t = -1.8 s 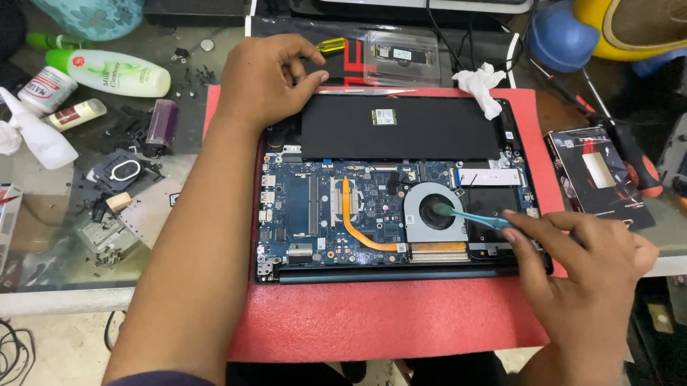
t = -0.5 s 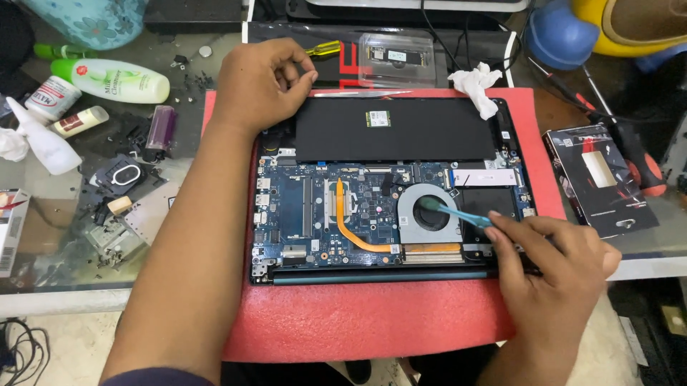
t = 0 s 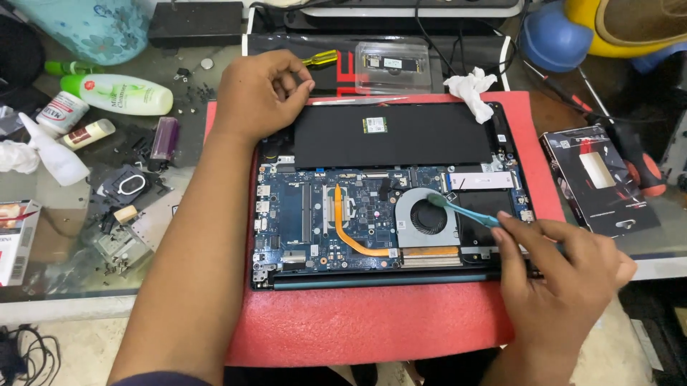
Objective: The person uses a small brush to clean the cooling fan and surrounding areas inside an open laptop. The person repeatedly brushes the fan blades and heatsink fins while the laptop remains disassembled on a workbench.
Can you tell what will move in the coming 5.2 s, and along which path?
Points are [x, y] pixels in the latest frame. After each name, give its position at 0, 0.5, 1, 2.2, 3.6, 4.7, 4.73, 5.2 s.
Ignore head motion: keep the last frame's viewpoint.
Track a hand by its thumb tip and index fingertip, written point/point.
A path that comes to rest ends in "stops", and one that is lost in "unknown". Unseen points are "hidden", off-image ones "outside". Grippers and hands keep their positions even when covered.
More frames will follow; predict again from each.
teal toothbrush: [488, 221] [481, 231] [488, 222] [475, 234] [498, 238] [495, 236] [489, 247] [487, 238]
right hand: [503, 220]/[509, 216] [496, 233]/[500, 228] [502, 225]/[509, 217] [488, 238]/[495, 227] [513, 239]/[519, 232] [507, 241]/[512, 232] [508, 251]/[510, 241] [502, 244]/[507, 233]

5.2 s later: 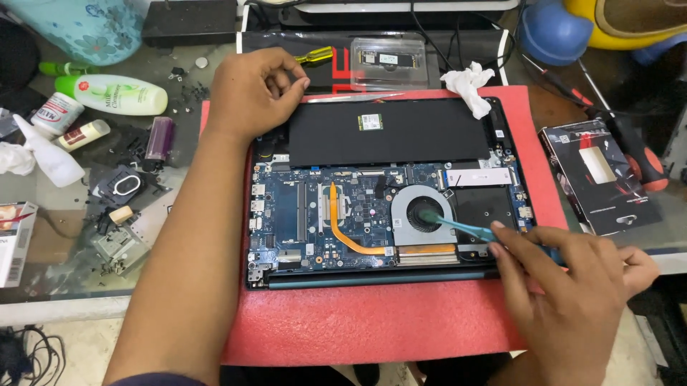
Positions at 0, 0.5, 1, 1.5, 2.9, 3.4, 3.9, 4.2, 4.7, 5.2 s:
teal toothbrush: [484, 234] [476, 238] [491, 231] [495, 229] [496, 235] [499, 231] [492, 233] [491, 230] [489, 239] [485, 236]
right hand: [499, 240]/[505, 228] [489, 239]/[490, 230] [507, 235]/[511, 224] [510, 229]/[514, 223] [511, 239]/[512, 228] [514, 233]/[519, 224] [504, 235]/[511, 229] [505, 232]/[509, 225] [503, 241]/[509, 231] [498, 238]/[504, 230]

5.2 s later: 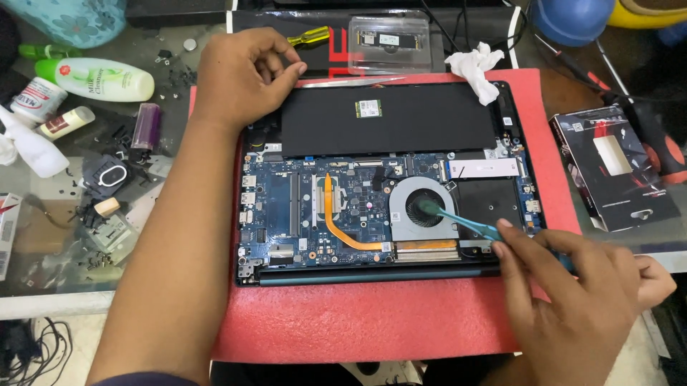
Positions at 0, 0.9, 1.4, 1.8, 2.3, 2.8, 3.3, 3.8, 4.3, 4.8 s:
teal toothbrush: [488, 232] [475, 240] [490, 235] [497, 229] [493, 220] [514, 222] [504, 219] [499, 221] [503, 237] [495, 244]
right hand: [503, 233]/[509, 225] [493, 247]/[494, 231] [504, 238]/[508, 226] [512, 232]/[519, 220] [510, 223]/[510, 211] [533, 224]/[537, 214] [522, 225]/[527, 213] [519, 225]/[519, 216] [524, 242]/[523, 228] [518, 247]/[514, 232]

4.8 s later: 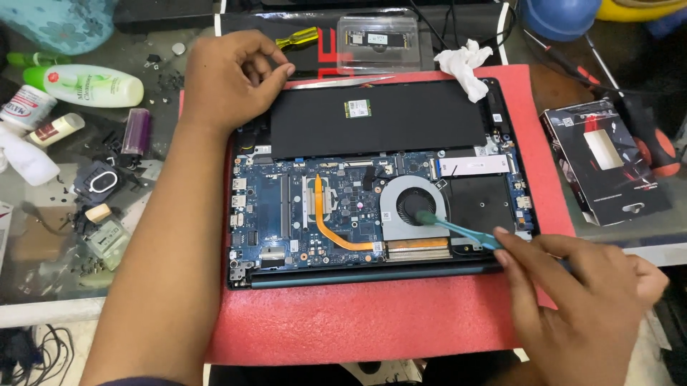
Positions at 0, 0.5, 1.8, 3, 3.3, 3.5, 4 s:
teal toothbrush: [486, 240] [484, 234] [480, 232] [464, 248] [471, 245] [490, 238] [465, 250]
right hand: [509, 243]/[504, 228] [505, 241]/[502, 225] [502, 234]/[499, 223] [487, 251]/[483, 234] [491, 245]/[489, 234] [511, 241]/[510, 228] [488, 252]/[481, 238]

